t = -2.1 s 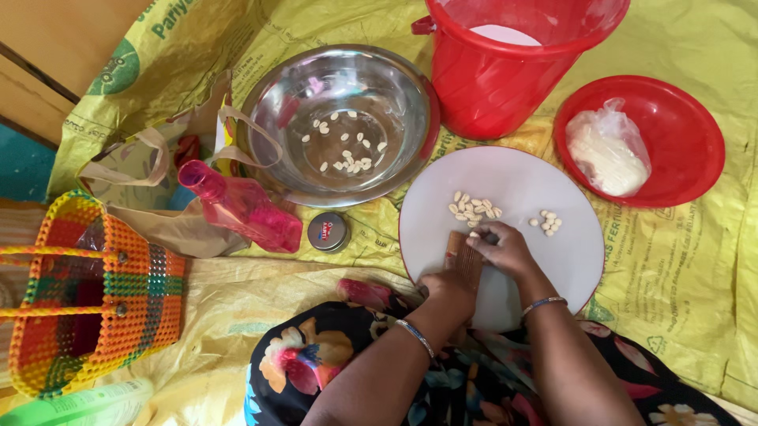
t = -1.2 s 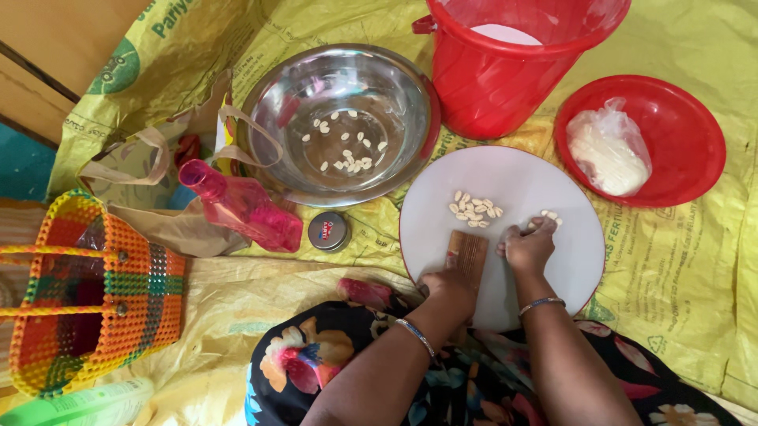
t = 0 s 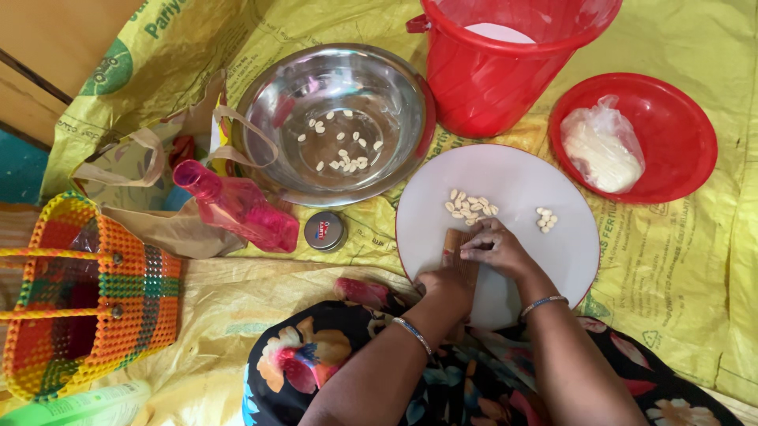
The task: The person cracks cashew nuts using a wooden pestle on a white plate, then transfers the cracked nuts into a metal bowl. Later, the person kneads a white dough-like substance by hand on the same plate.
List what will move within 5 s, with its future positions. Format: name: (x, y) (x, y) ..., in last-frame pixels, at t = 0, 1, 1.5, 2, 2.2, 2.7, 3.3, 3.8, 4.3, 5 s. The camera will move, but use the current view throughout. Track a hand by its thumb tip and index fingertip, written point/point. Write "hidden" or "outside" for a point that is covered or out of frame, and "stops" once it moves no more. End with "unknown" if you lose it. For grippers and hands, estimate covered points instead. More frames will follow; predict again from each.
small dough piece: hidden (469, 239) (466, 239) (487, 212) hidden hidden hidden hidden hidden hidden
left hand: (467, 315)/(460, 275) (464, 310)/(470, 261) (463, 313)/(462, 277) (465, 312)/(458, 277) unknown
right hand: (464, 257)/(465, 247) (467, 234)/(476, 231) (464, 252)/(472, 233) (488, 214)/(494, 206) (520, 221)/(534, 217) (533, 224)/(544, 229) (482, 235)/(485, 231) (462, 255)/(479, 225) (462, 244)/(474, 235) (464, 239)/(468, 233)

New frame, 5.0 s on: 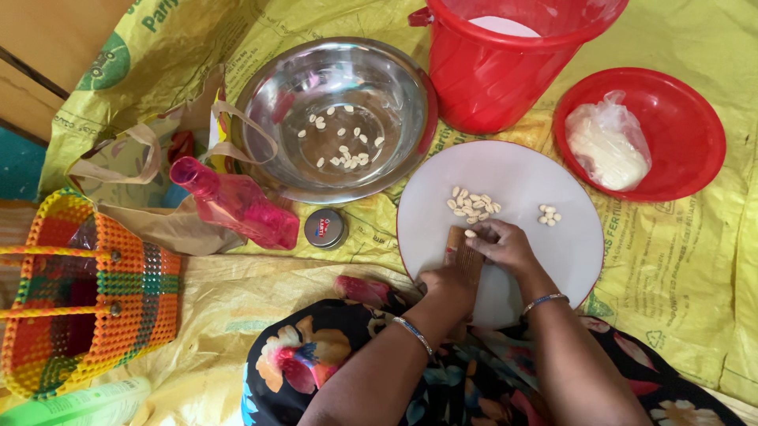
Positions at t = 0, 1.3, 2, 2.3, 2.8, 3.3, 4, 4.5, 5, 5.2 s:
small dough piece: hidden hidden hidden hidden hidden (468, 243) (480, 224) hidden hidden hidden
right hand: (467, 239)/(472, 233) (534, 224)/(557, 221) (513, 221)/(518, 218) (475, 249)/(476, 240) (464, 258)/(479, 227) (467, 240)/(478, 234) (481, 228)/(484, 224) (506, 211)/(517, 198) (509, 221)/(515, 226) (488, 229)/(488, 227)

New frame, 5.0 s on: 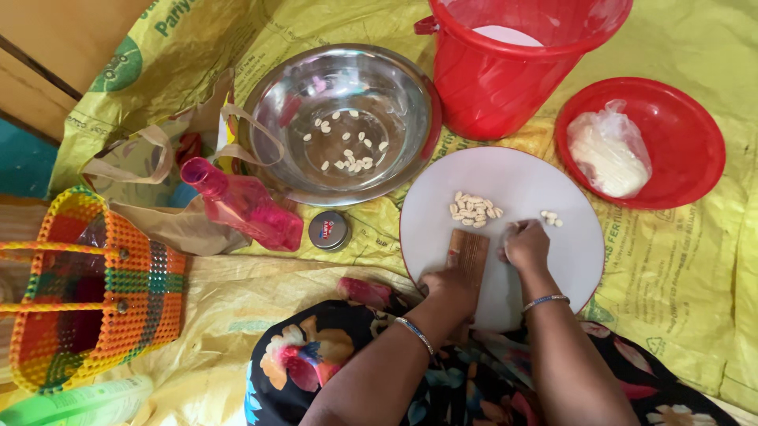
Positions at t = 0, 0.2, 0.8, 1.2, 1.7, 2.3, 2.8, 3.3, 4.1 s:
right hand: (510, 225)/(516, 231) (489, 233)/(489, 231) (465, 260)/(491, 236) (469, 244)/(487, 236) (487, 226)/(484, 232) (496, 214)/(504, 199) (528, 225)/(521, 224) (488, 238)/(492, 232) (466, 253)/(482, 242)

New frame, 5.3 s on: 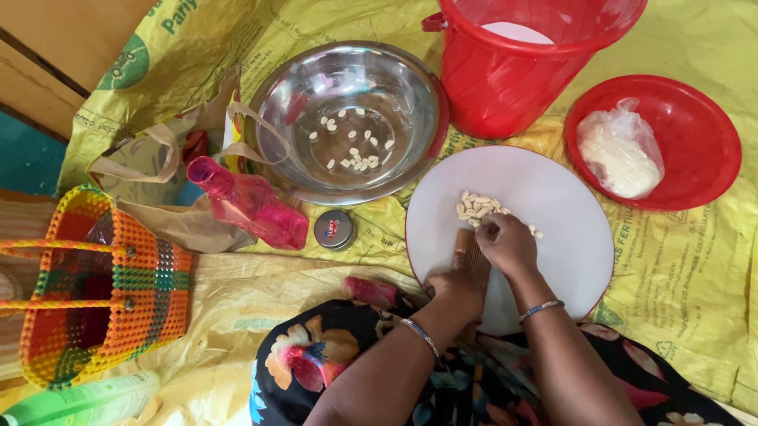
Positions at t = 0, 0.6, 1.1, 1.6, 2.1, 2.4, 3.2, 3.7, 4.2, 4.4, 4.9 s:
ridged wooden board: (470, 269) (471, 270) (469, 270) (469, 270) (468, 271) (469, 271) (469, 270) (470, 270) (466, 287) (466, 291) (460, 289)
left hand: (478, 325)/(468, 286) (477, 325)/(466, 291) (476, 327)/(468, 283) (475, 326)/(474, 271) (473, 324)/(465, 280) (477, 326)/(465, 275) (475, 324)/(465, 280) (477, 325)/(468, 284) (476, 294)/(459, 275) (459, 263)/(440, 252) (468, 261)/(438, 224)
right hand: (477, 230)/(483, 226) (523, 231)/(520, 221) (499, 228)/(496, 220) (472, 264)/(491, 236) (474, 249)/(488, 241) (484, 234)/(485, 236) (531, 228)/(540, 222) (498, 242)/(501, 233) (474, 258)/(475, 246) (457, 285)/(467, 259) (450, 297)/(485, 244)

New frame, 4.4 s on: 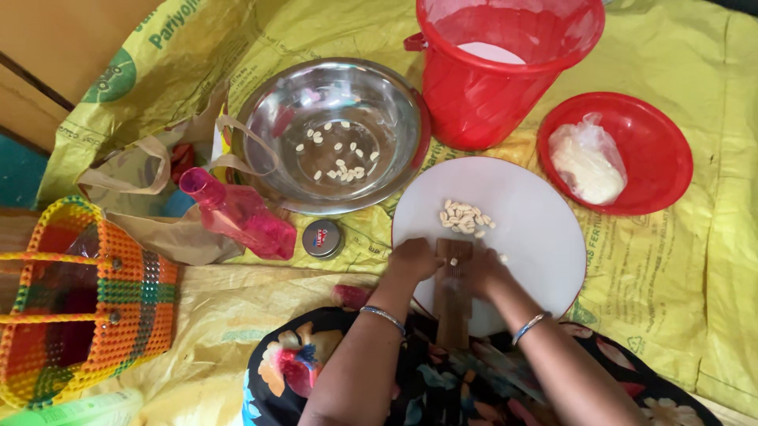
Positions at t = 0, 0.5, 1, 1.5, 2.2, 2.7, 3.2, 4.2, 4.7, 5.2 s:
small dough piece: (454, 262) (454, 260) (447, 257) (441, 255) (444, 252) (443, 241) (442, 251) hidden hidden (442, 262)
left hand: (447, 264)/(428, 254) (455, 262)/(425, 228) (450, 266)/(419, 228) (444, 254)/(421, 228) (444, 263)/(424, 238) (442, 246)/(433, 231) (438, 249)/(435, 243) (446, 272)/(428, 246) (448, 275)/(421, 236) (445, 259)/(420, 229)
right hand: (445, 286)/(454, 261) (439, 297)/(471, 246) (435, 304)/(464, 249) (438, 304)/(464, 248) (436, 305)/(464, 249) (437, 303)/(463, 245) stops

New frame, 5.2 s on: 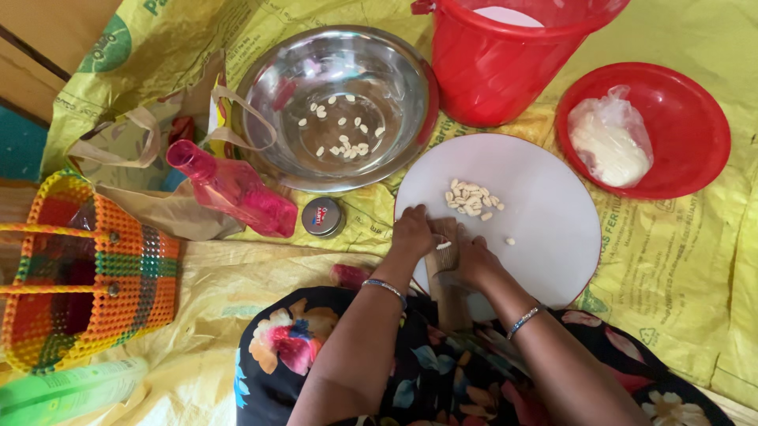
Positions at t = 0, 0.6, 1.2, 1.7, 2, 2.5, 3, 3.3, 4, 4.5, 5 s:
ridged wooden board: (448, 275) (446, 275) (447, 275) (446, 274) (446, 274) (444, 274) (445, 272) (444, 275) (442, 274) (438, 271) (427, 269)
small dough piece: (443, 245) (437, 226) (432, 207) (432, 207) (432, 207) (432, 207) (432, 207) (432, 207) hidden hidden hidden
small dough piece: (510, 240) (510, 240) hidden hidden hidden hidden (440, 241) (441, 234) hidden hidden hidden
left hand: (446, 241)/(422, 210) (441, 219)/(425, 217) (433, 223)/(423, 218) (442, 255)/(421, 216) (448, 260)/(426, 216) (445, 254)/(427, 213) (445, 236)/(427, 209) (442, 224)/(429, 214) (441, 215)/(433, 207) (435, 179)/(429, 168) (341, 173)/(317, 163)
right hand: (439, 283)/(466, 223) (436, 282)/(466, 223) (502, 237)/(503, 231) (449, 287)/(463, 234) (449, 295)/(468, 223) (448, 296)/(467, 225) (448, 294)/(466, 225) (445, 296)/(468, 224) (445, 297)/(464, 224) (441, 293)/(462, 222) (421, 297)/(423, 239)

